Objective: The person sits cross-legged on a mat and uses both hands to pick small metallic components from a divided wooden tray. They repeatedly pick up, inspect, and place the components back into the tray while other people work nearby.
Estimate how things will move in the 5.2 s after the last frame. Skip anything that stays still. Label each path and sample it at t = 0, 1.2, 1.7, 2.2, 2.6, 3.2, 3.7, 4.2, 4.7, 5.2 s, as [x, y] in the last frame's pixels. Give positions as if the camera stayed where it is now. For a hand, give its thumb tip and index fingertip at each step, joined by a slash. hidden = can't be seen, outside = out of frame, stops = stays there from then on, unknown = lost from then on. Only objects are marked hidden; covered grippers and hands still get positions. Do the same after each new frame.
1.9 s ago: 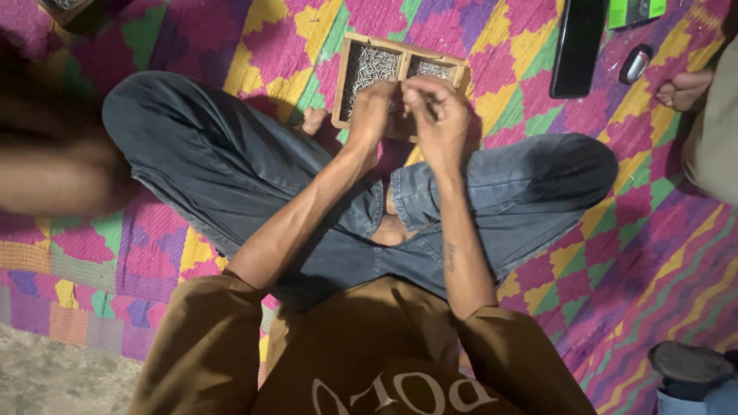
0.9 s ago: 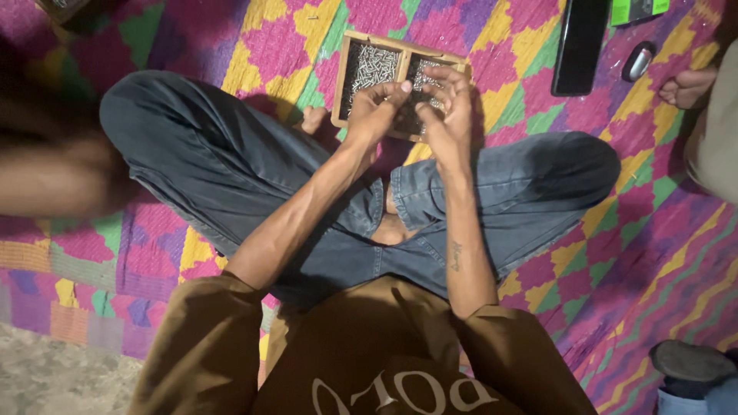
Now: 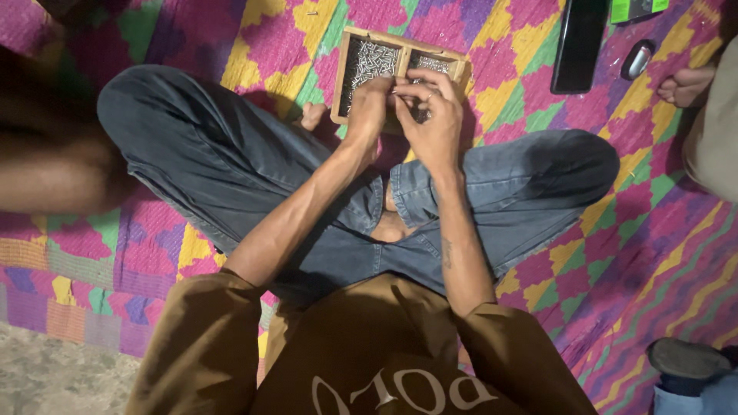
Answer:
handful of small metal screws: [391, 100] [389, 96] [386, 95] [377, 92] [388, 100] [393, 96] [390, 93] [383, 96] [396, 100] [386, 98]
left hand: [387, 76]/[407, 81] [412, 86]/[413, 90] [406, 86]/[410, 89] [394, 75]/[399, 84] [375, 72]/[399, 89] [418, 83]/[425, 86] [413, 83]/[415, 87] [375, 62]/[388, 80] [394, 74]/[410, 84] [414, 88]/[416, 90]
right hand: [397, 100]/[398, 89] [430, 85]/[427, 76] [412, 94]/[428, 70] [415, 88]/[424, 71] [394, 104]/[392, 89] [430, 85]/[421, 75] [435, 86]/[431, 73] [417, 95]/[420, 77] [408, 91]/[408, 81] [431, 90]/[435, 82]

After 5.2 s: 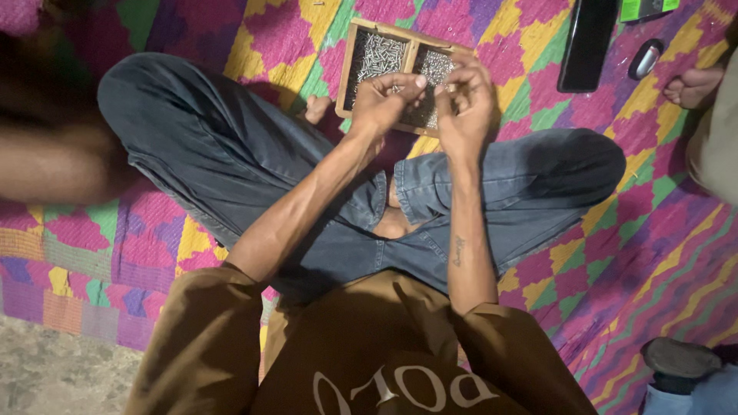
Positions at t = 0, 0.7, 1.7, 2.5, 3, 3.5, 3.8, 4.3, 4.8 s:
left hand: [423, 80]/[424, 82] [422, 78]/[422, 82] [403, 71]/[418, 77] [416, 75]/[421, 89] [384, 58]/[414, 75] [416, 78]/[421, 75] [425, 79]/[427, 83] [415, 70]/[420, 80] [367, 54]/[395, 68]
right hand: [440, 83]/[445, 75] [437, 90]/[454, 62] [420, 84]/[418, 76] [435, 94]/[446, 68] [406, 96]/[404, 81] [442, 76]/[434, 69] [437, 74]/[436, 78] [430, 87]/[431, 83] [417, 84]/[420, 75]

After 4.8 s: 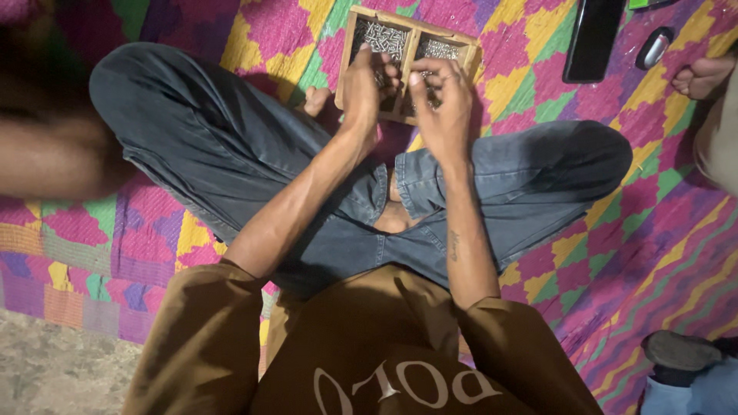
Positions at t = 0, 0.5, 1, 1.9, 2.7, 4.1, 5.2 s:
handful of small metal screws: [382, 78] [401, 82] [398, 83] [386, 82] [388, 86] [383, 81] [385, 90]
left hand: [363, 47]/[391, 61] [387, 46]/[417, 67] [388, 52]/[414, 67] [419, 69]/[421, 71] [372, 47]/[398, 62] [412, 66]/[416, 76] [364, 52]/[396, 73]
right hand: [413, 76]/[416, 66] [402, 88]/[405, 72] [409, 89]/[406, 76] [434, 70]/[446, 59] [400, 91]/[400, 75] [432, 81]/[439, 69] [416, 74]/[422, 58]

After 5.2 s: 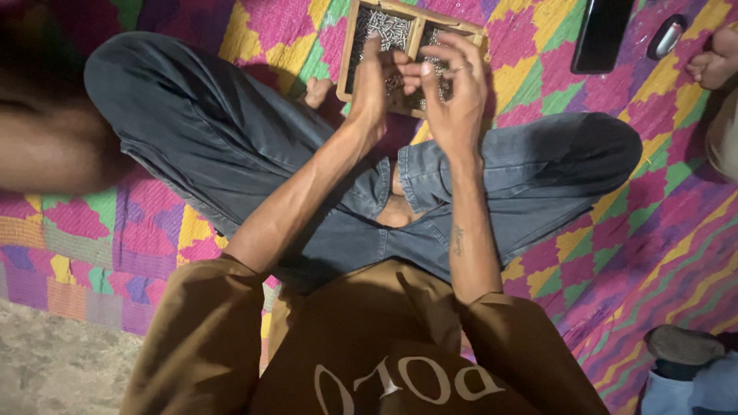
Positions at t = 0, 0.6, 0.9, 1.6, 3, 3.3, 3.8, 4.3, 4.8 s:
left hand: [372, 39]/[405, 62] [407, 52]/[420, 55] [431, 53]/[437, 64] [424, 58]/[428, 67] [431, 62]/[434, 62] [423, 57]/[423, 67] [422, 58]/[428, 70] [411, 64]/[421, 73] [359, 41]/[403, 62]
right hand: [426, 63]/[433, 46] [416, 73]/[420, 69] [439, 57]/[438, 48] [441, 64]/[448, 60] [444, 58]/[443, 55] [450, 71]/[449, 74] [447, 62]/[444, 60] [427, 62]/[429, 58] [412, 73]/[421, 57]

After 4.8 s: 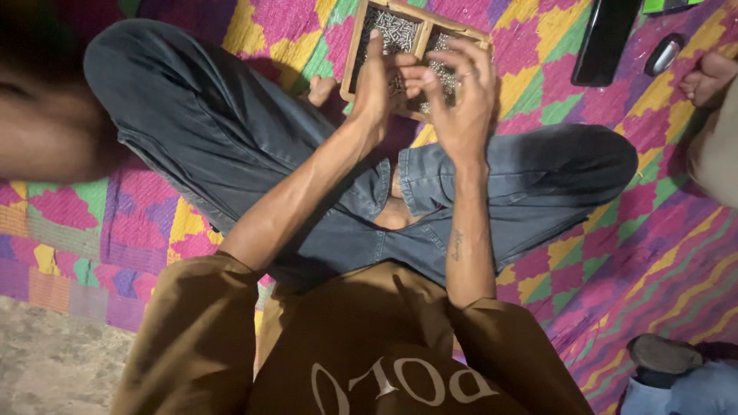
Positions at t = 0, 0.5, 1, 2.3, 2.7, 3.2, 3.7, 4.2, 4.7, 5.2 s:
handful of small metal screws: [395, 81] [408, 70] [402, 72] [415, 74] [405, 69] stops
left hand: [371, 35]/[414, 59] [434, 56]/[444, 68] [435, 60]/[438, 71] [413, 45]/[426, 56] [440, 58]/[442, 66] [432, 57]/[435, 71] [433, 57]/[438, 69] [424, 54]/[431, 81] [384, 35]/[415, 54] [434, 62]/[437, 65]
right hand: [425, 71]/[435, 56] [445, 59]/[446, 55] [456, 61]/[471, 39] [427, 67]/[430, 64] [453, 61]/[453, 59] [449, 73]/[460, 59] [451, 60]/[448, 58] [442, 62]/[443, 58] [418, 83]/[422, 66] [448, 64]/[449, 56]

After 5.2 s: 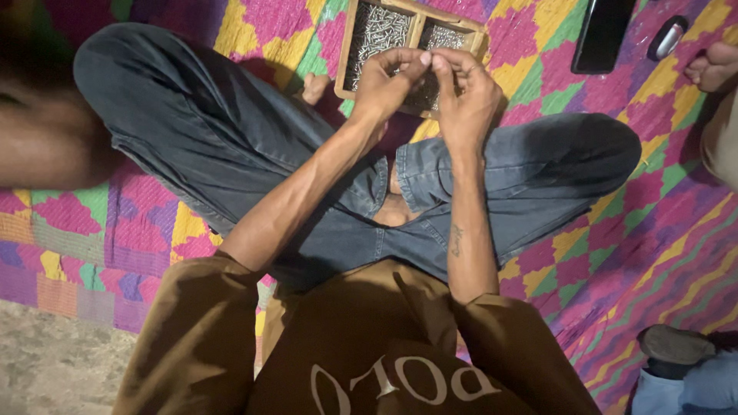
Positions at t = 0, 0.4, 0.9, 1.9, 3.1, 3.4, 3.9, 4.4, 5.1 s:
left hand: [426, 58]/[429, 62] [419, 53]/[425, 66] [418, 57]/[423, 72] [425, 52]/[429, 67] [415, 48]/[420, 64] [399, 50]/[413, 70] [381, 34]/[413, 51] [432, 59]/[435, 63] [428, 57]/[432, 66]
right hand: [439, 59]/[440, 52] [450, 67]/[452, 45] [433, 68]/[453, 49] [435, 59]/[439, 50] [449, 54]/[444, 49] [442, 56]/[444, 51] [414, 73]/[417, 63] [445, 59]/[443, 57] [441, 70]/[443, 63]

